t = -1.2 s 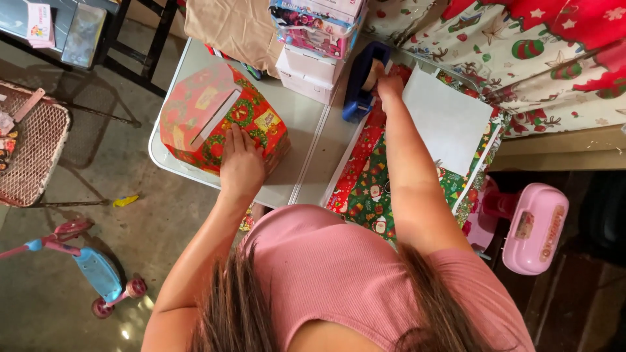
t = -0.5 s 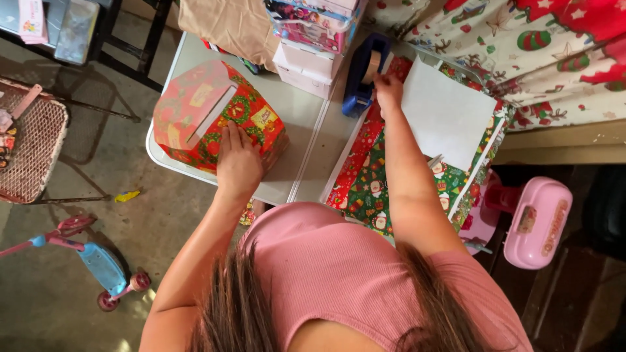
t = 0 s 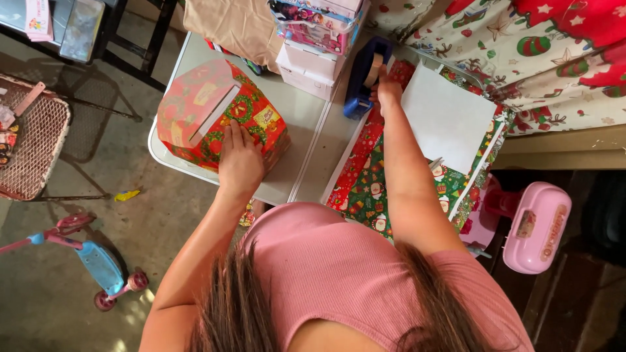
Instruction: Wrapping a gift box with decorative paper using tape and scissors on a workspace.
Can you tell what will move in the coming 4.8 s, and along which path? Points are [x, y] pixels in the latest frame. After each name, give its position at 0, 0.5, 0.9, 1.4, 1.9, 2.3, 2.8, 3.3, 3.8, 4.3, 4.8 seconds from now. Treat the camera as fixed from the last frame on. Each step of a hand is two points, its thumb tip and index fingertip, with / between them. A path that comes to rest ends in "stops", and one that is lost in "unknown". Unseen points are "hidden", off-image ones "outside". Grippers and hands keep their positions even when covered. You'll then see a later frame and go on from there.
piece of clear tape: hidden hidden [373, 97] [353, 119] [317, 127] [340, 123] [349, 127] [358, 131] [345, 126] [350, 134] [362, 126]
right hand: [383, 62]/[370, 89] [367, 79]/[367, 86] [372, 82]/[378, 90] [351, 113]/[353, 119] [311, 124]/[321, 131] [341, 124]/[345, 129] [370, 82]/[365, 91] [360, 126]/[358, 132] [350, 114]/[345, 121] [351, 126]/[351, 130] [362, 121]/[362, 124]

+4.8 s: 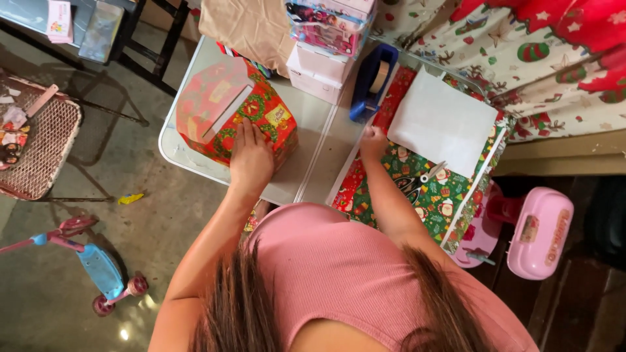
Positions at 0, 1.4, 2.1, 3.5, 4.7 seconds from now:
piece of clear tape: [369, 130] [257, 123] [259, 122] hidden hidden
left hand: [271, 143]/[254, 125] [236, 103]/[248, 120] [248, 111]/[241, 115] [253, 124]/[236, 108] [263, 174]/[217, 142]
right hand: [369, 125]/[369, 128] [262, 117]/[262, 122] [258, 129]/[261, 132] [283, 145]/[290, 153] [230, 162]/[210, 145]

